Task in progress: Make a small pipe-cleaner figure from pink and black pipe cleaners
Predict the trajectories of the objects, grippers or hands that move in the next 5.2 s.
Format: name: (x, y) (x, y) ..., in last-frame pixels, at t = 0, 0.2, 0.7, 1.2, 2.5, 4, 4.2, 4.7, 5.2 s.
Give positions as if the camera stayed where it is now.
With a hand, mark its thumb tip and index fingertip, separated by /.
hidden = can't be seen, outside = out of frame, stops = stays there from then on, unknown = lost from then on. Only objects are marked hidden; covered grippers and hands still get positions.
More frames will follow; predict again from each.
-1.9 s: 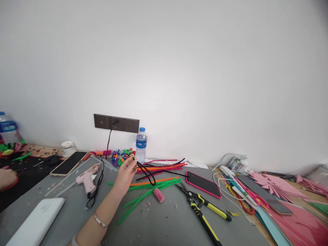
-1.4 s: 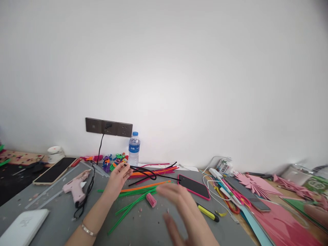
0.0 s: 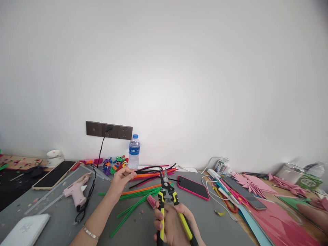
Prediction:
yellow and black wire cutters: (169, 204) (169, 203) (173, 205) (176, 206) (194, 204) stops
black pipe cleaner: (150, 168) (150, 170) (152, 174) (152, 173) (148, 177) (150, 177) (150, 178) (150, 178) (154, 180)
left hand: (137, 172)/(132, 176) (137, 173)/(132, 176) (139, 177)/(135, 179) (137, 176)/(132, 179) (135, 174)/(131, 176) (144, 176)/(144, 177) (143, 175)/(143, 176) (143, 176)/(143, 177) (155, 195)/(153, 199)
right hand: (175, 206)/(160, 205) (176, 206)/(160, 204) (178, 207)/(164, 207) (173, 207)/(168, 210) (160, 187)/(159, 182) (158, 172)/(154, 176) (156, 173)/(152, 178) stops

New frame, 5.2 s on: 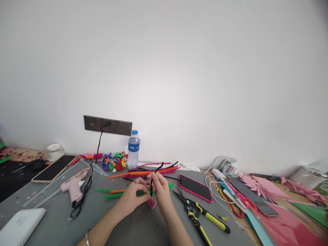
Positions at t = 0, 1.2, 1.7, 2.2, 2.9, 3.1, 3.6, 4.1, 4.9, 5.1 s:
black pipe cleaner: (152, 179) (153, 178) (153, 173) (152, 176) (158, 175) (155, 174) (155, 174) (153, 175) (155, 180) (153, 175)
left hand: (152, 194)/(150, 199) (149, 196)/(144, 200) (141, 174)/(141, 176) (139, 172)/(138, 176) (148, 184)/(146, 187) (143, 176)/(143, 178) (144, 177)/(143, 179) (141, 172)/(139, 177) (149, 195)/(146, 197) (142, 176)/(142, 179)
right hand: (154, 173)/(149, 178) (156, 173)/(153, 179) (160, 173)/(156, 176) (158, 173)/(153, 177) (164, 170)/(159, 173) (163, 170)/(159, 173) (160, 170)/(156, 173) (156, 173)/(153, 178) (156, 173)/(153, 179) (160, 171)/(156, 173)

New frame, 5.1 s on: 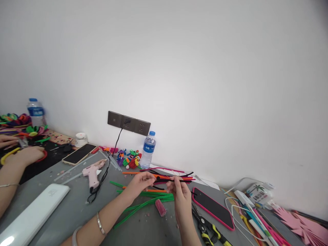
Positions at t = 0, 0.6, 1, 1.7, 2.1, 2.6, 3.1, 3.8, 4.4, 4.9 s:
black pipe cleaner: (167, 180) (164, 181) (161, 184) (163, 180) (165, 182) (166, 180) (164, 181) (163, 179) (161, 187) (161, 180)
left hand: (156, 178)/(155, 181) (157, 182)/(156, 186) (162, 201)/(159, 202) (153, 174)/(153, 177) (159, 189)/(155, 191) (156, 179)/(157, 180) (156, 180)/(155, 184) (153, 174)/(155, 177) (163, 201)/(155, 202) (155, 175)/(153, 175)
right hand: (176, 178)/(170, 179) (171, 179)/(166, 181) (162, 182)/(161, 186) (164, 181)/(164, 182) (168, 180)/(165, 181) (169, 179)/(167, 180) (168, 179)/(165, 180) (165, 181)/(163, 180) (162, 183)/(162, 185) (165, 181)/(165, 181)

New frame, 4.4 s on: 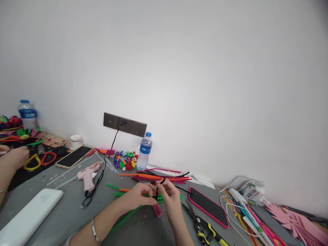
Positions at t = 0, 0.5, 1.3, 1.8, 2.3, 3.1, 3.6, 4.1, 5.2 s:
black pipe cleaner: (157, 188) (158, 181) (157, 184) (154, 180) (158, 187) (172, 185) (171, 185) (168, 181) (158, 179)
pink pipe-cleaner coil: (157, 210) (157, 210) (157, 210) (157, 210) (157, 210) (158, 210) (161, 215) (157, 200) (151, 180)
left hand: (159, 202)/(151, 203) (151, 176)/(149, 176) (157, 193)/(152, 194) (152, 178)/(148, 185) (160, 197)/(150, 201) (159, 214)/(164, 212) (160, 222)/(161, 223) (159, 206)/(159, 198) (152, 181)/(147, 181)
right hand: (159, 184)/(158, 186) (161, 182)/(161, 182) (159, 183)/(158, 183) (159, 182)/(158, 182) (159, 182)/(156, 185) (179, 178)/(177, 178) (179, 178)/(178, 178) (176, 179)/(177, 179) (166, 179)/(169, 187)

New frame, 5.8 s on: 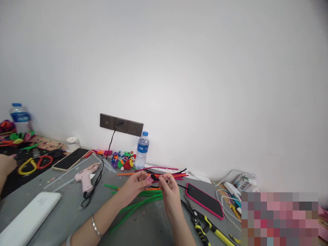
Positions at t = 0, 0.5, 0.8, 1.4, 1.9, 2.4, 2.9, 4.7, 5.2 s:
black pipe cleaner: (155, 177) (156, 178) (156, 179) (155, 180) (156, 182) (156, 182) (163, 195) hidden (140, 182)
pink pipe-cleaner coil: (149, 179) (150, 182) (151, 183) (150, 184) (150, 184) (150, 185) (144, 179) hidden (133, 164)
pink hot glue gun: (86, 176) (86, 176) (86, 176) (86, 176) (86, 176) (86, 176) (86, 176) (145, 158) (155, 176)
left hand: (151, 181)/(148, 179) (152, 184)/(148, 182) (152, 184)/(152, 173) (151, 186)/(155, 179) (150, 184)/(154, 180) (150, 185)/(154, 183) (145, 180)/(145, 172) unknown
right hand: (161, 177)/(163, 178) (161, 178)/(163, 178) (161, 177)/(163, 177) (163, 177)/(161, 175) (158, 180)/(158, 182) (158, 180)/(158, 177) (163, 192)/(162, 180) (141, 165)/(134, 162) (152, 180)/(144, 184)

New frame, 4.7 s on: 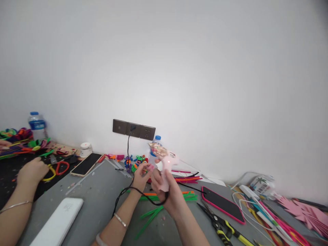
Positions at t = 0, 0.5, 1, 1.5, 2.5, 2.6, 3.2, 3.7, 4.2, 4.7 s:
pink hot glue gun: (166, 162) (173, 181) (172, 182) (172, 182) (171, 182) (172, 182) (172, 182) (170, 183) (173, 182) (170, 182)
right hand: (165, 169)/(155, 166) (173, 184)/(163, 188) (171, 186)/(162, 189) (171, 186)/(164, 191) (169, 186)/(165, 199) (169, 186)/(166, 198) (170, 186)/(166, 198) (167, 188)/(166, 203) (170, 186)/(168, 199) (167, 188)/(167, 204)

